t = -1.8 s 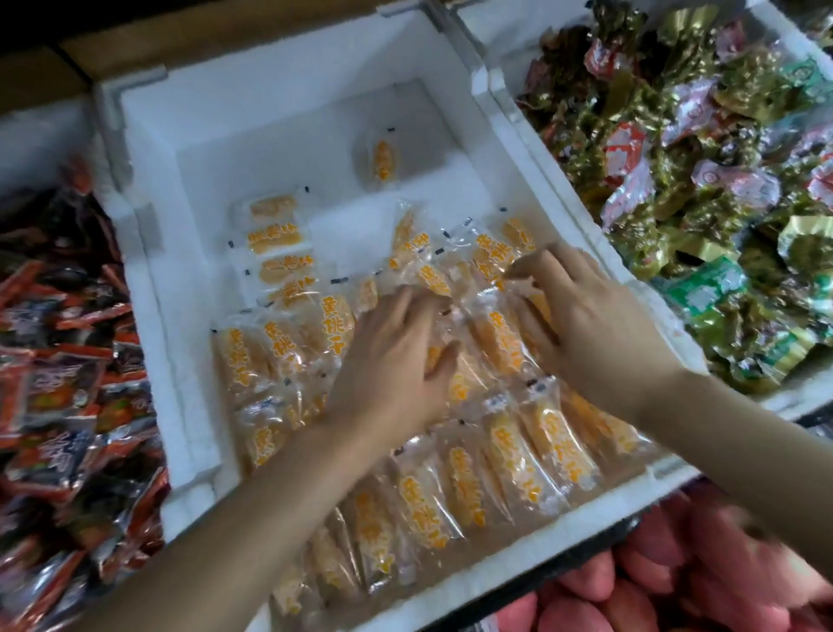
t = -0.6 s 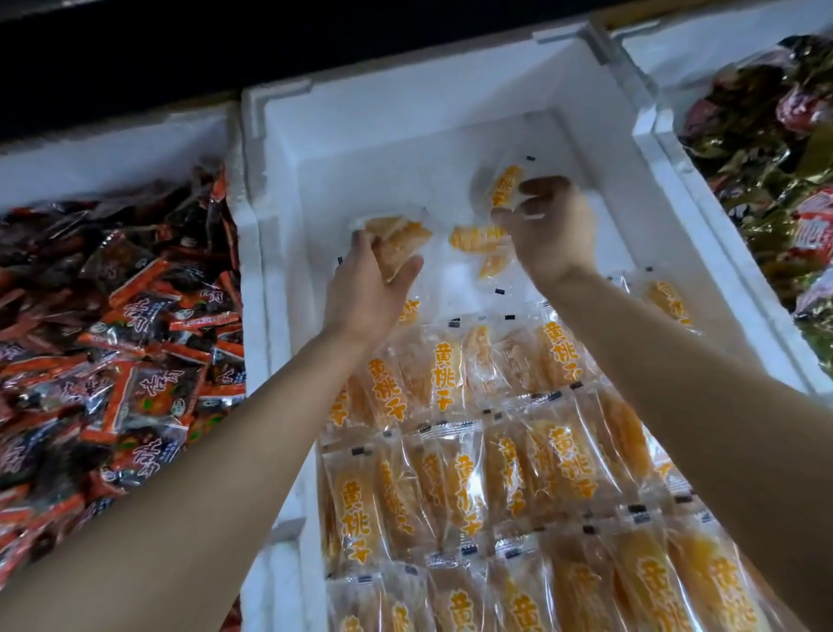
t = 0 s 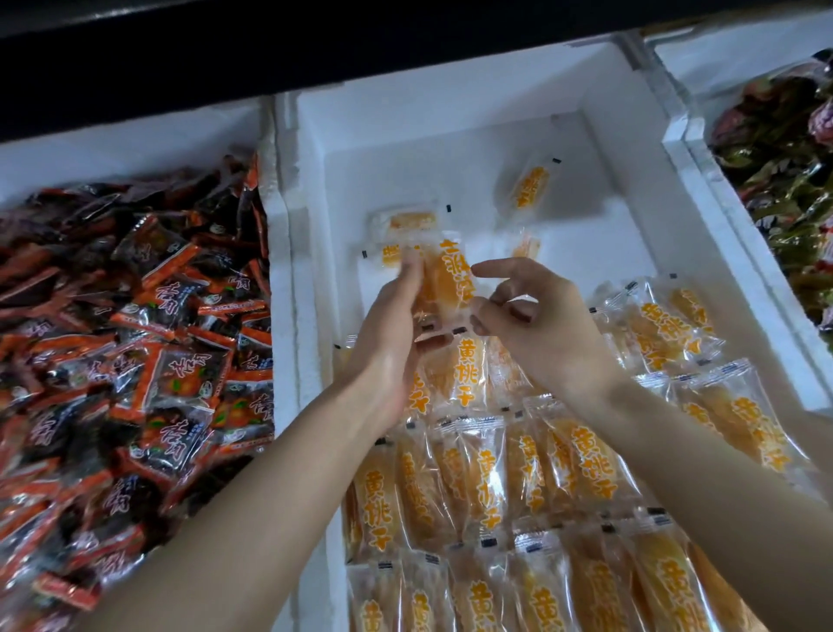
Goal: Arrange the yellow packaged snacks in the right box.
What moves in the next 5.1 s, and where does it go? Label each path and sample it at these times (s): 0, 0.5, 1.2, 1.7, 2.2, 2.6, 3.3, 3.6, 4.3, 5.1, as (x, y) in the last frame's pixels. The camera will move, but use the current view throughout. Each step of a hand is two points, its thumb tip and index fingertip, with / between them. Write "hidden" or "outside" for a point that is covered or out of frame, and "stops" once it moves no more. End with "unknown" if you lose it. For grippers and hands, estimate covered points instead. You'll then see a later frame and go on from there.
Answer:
yellow dried peach packet: (427, 287) (310, 262) (352, 314) (414, 351) (507, 420) (557, 407) (550, 412) (589, 410) (588, 452) (617, 443)
yellow dried peach packet: (454, 272) (345, 264) (389, 317) (449, 362) (533, 440) (674, 404) (656, 445) (656, 425) (655, 454) (658, 419)
yellow dried peach packet: (420, 312) (415, 311) (538, 320) hidden hidden hidden hidden hidden hidden hidden
left hand: (421, 255)/(450, 283) (359, 277)/(335, 269) (401, 321)/(370, 316) (461, 362)/(419, 340) (558, 450)/(523, 419) (556, 422)/(549, 416) (568, 458)/(545, 431) (576, 424)/(548, 380) (573, 386)/(564, 382) (605, 391)/(583, 384)
right hand: (468, 299)/(465, 269) (415, 312)/(404, 276) (543, 329)/(560, 360) (513, 451)/(545, 411) (550, 431)/(548, 409) (655, 397)/(660, 370) (617, 454)/(634, 387) (614, 432)/(637, 367) (633, 451)/(628, 394) (600, 454)/(612, 412)

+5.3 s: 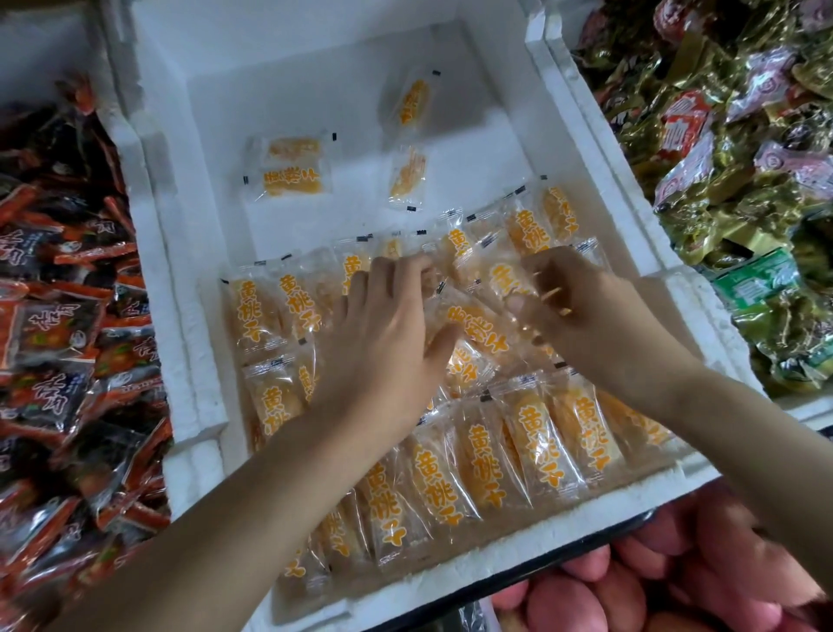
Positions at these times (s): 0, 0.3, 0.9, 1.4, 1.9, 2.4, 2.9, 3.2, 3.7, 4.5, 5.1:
yellow dried peach packet: (413, 103) (413, 103) (413, 103) (413, 103) (413, 103) (413, 103) (413, 103) (413, 103) (415, 107) (386, 219) (305, 204)
yellow dried peach packet: (407, 175) (407, 175) (407, 175) (400, 166) (392, 158) (390, 181) (396, 140) (389, 160) (356, 167) (287, 178) (197, 244)
yellow dried peach packet: (293, 147) (293, 147) (293, 147) (293, 147) (314, 180) (321, 213) (290, 132) (339, 121) (298, 129) (204, 134) (69, 204)
yellow dried peach packet: (292, 181) (292, 181) (292, 181) (292, 181) (316, 198) (335, 234) (322, 203) (388, 309) stops
yellow dried peach packet: (512, 284) (517, 290) (522, 324) hidden hidden hidden hidden hidden hidden hidden hidden
left hand: (458, 327)/(424, 276) (445, 323)/(440, 252) (422, 270)/(413, 207) (318, 201)/(300, 127) (320, 197)/(299, 182) (338, 199)/(296, 191) (328, 146)/(331, 153) (392, 123)/(391, 135) (352, 142)/(348, 145) (283, 145)/(273, 145) (191, 213)/(193, 210)
right hand: (506, 292)/(513, 264) (517, 296)/(523, 270) (502, 237)/(504, 217) (374, 193)/(390, 146) (405, 158)/(403, 159) (399, 169)/(404, 152) (405, 132)/(415, 110) (408, 155)/(413, 131) (429, 144)/(403, 89) (361, 211)/(372, 204) (286, 162)/(294, 140)

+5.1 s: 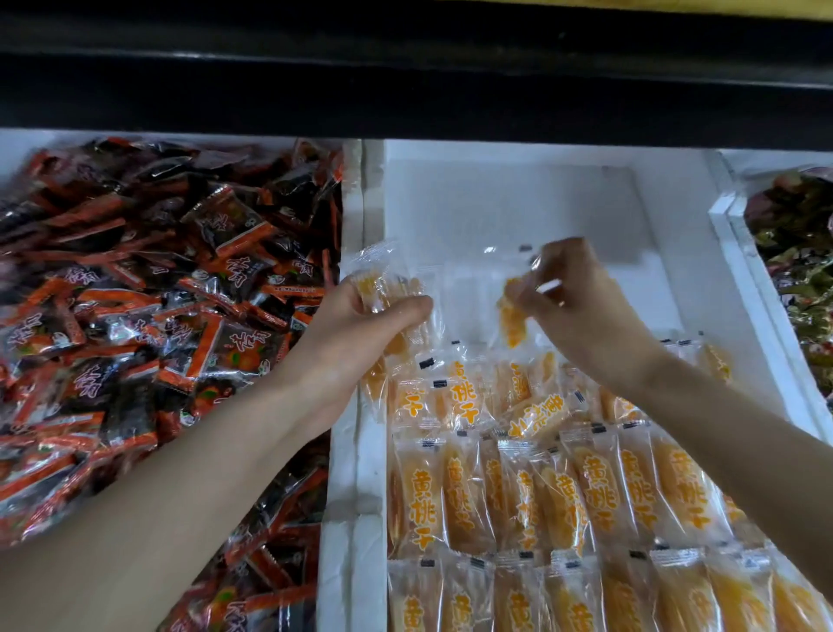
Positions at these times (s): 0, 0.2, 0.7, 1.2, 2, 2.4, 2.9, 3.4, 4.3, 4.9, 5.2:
yellow dried peach packet: (513, 313) (449, 385) (464, 391) hidden hidden hidden hidden hidden hidden hidden hidden
yellow dried peach packet: (414, 323) (386, 328) (381, 343) (444, 371) (437, 385) (439, 386) (478, 385) (537, 381) (584, 381) (553, 356) (568, 360)
yellow dried peach packet: (377, 287) (344, 289) (337, 306) (412, 328) (407, 340) (414, 344) (453, 343) (518, 351) (534, 369) (495, 338) (514, 317)
yellow dried peach packet: (539, 416) (539, 416) (539, 416) (526, 410) (531, 339) (500, 384) hidden hidden hidden hidden hidden
left hand: (429, 301)/(422, 294) (398, 301)/(395, 296) (398, 317)/(383, 309) (468, 344)/(446, 328) (462, 356)/(441, 344) (465, 359)/(440, 348) (508, 366)/(488, 352) (580, 363)/(539, 372) (586, 368)/(554, 367) (527, 336)/(527, 352) (543, 319)/(536, 326)
right hand: (510, 274)/(528, 261) (441, 354)/(442, 318) (490, 351)/(501, 311) (515, 412)/(511, 345) (530, 334)/(542, 315) (489, 376)/(475, 334) (500, 380)/(502, 324) (553, 390)/(535, 328) (586, 356)/(601, 365) (573, 367)/(582, 344) (570, 352)/(582, 305)

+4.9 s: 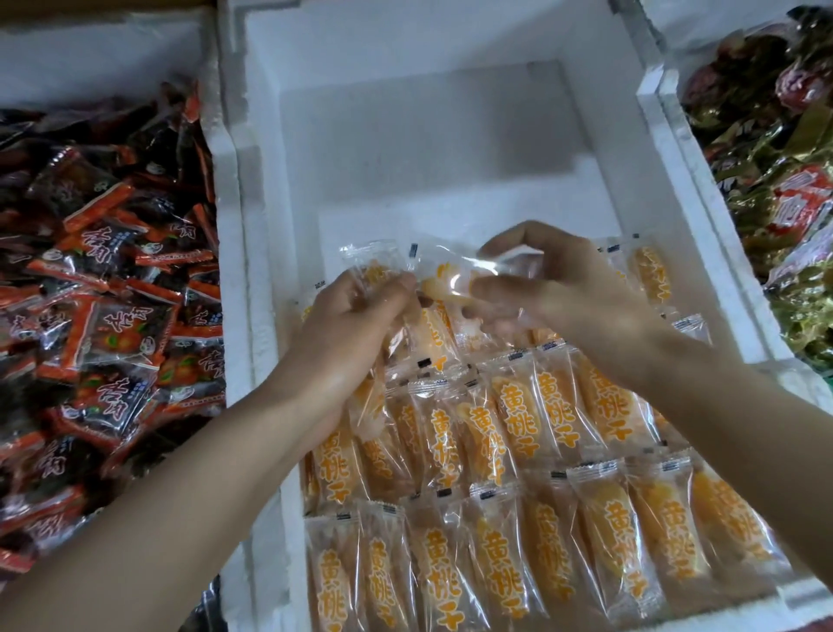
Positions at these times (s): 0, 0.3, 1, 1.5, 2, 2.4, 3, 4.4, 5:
yellow dried peach packet: (462, 284) (480, 287) (468, 309) (462, 322) stops
yellow dried peach packet: (377, 274) (395, 247) (426, 315) (545, 252) (524, 260) (490, 255) (521, 297) (511, 315) (511, 315)
left hand: (414, 266)/(418, 283) (424, 243)/(425, 253) (446, 276)/(450, 293) (432, 323)/(428, 283) (447, 239)/(431, 268) (482, 261)/(490, 243) (457, 286)/(425, 252) (575, 545)/(574, 496) (588, 504)/(584, 465)
right hand: (468, 292)/(478, 265) (467, 276)/(473, 221) (430, 331)/(440, 302) (527, 255)/(545, 240) (515, 244)/(530, 233) (544, 320)/(505, 283) (511, 256)/(507, 240) (569, 546)/(602, 517) (605, 588)/(637, 547)

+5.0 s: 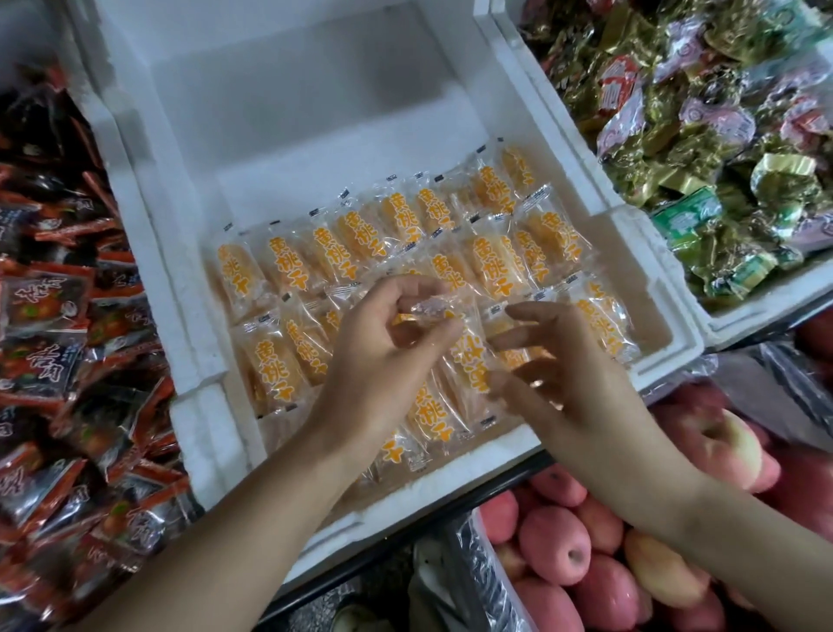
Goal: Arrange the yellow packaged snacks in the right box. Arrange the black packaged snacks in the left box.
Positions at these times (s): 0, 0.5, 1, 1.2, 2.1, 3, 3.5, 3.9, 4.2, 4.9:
pile of black and red snack packets: (78, 352) (78, 352) (78, 352) (78, 352) (78, 352) outside outside outside outside outside
left hand: (462, 315)/(450, 283) (459, 403)/(418, 338) (449, 407)/(409, 347) (448, 405)/(409, 345) (36, 631)/outside outside outside outside outside/(2, 522) (4, 391)/outside
right hand: (484, 368)/(495, 327) (445, 305)/(441, 310) (444, 396)/(435, 339) (452, 404)/(438, 347) (72, 570)/outside (5, 316)/outside outside (68, 523)/outside (120, 563)/(47, 441) (51, 423)/outside

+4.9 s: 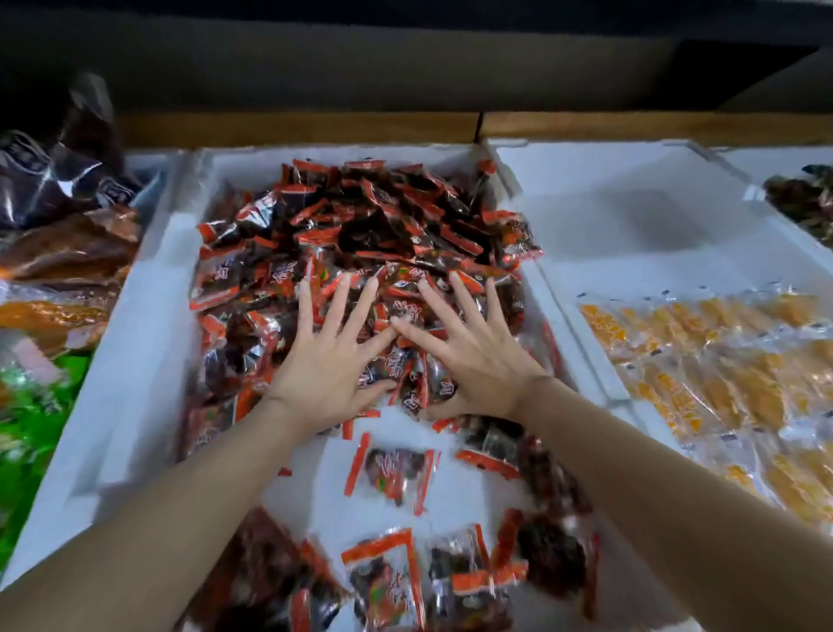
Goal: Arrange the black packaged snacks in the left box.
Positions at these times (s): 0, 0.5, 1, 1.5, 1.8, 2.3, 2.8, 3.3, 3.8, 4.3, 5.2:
pile of black and red snack packets: (371, 287) (357, 240) (360, 223) (362, 258) stops
bunch of black and red snack packets: hidden hidden hidden hidden (399, 512) (395, 565) (337, 499) (138, 510) (76, 509) (135, 610) outside
left hand: (395, 374)/(394, 308) (371, 295)/(367, 239) (377, 274)/(372, 221) (387, 353)/(394, 321) (429, 563)/(438, 466) (401, 574)/(387, 512) (333, 479)/(332, 454) (141, 490)/(129, 472) (81, 507)/(67, 484) (179, 628)/(191, 537) (17, 569)/outside
right hand: (420, 413)/(402, 313) (390, 310)/(382, 222) (387, 290)/(383, 216) (423, 317)/(417, 286) (460, 499)/(445, 407) (499, 483)/(479, 433) (412, 497)/(394, 440) (306, 599)/(310, 515) (231, 630)/(254, 625) (124, 598)/(132, 612) (223, 492)/(211, 474)

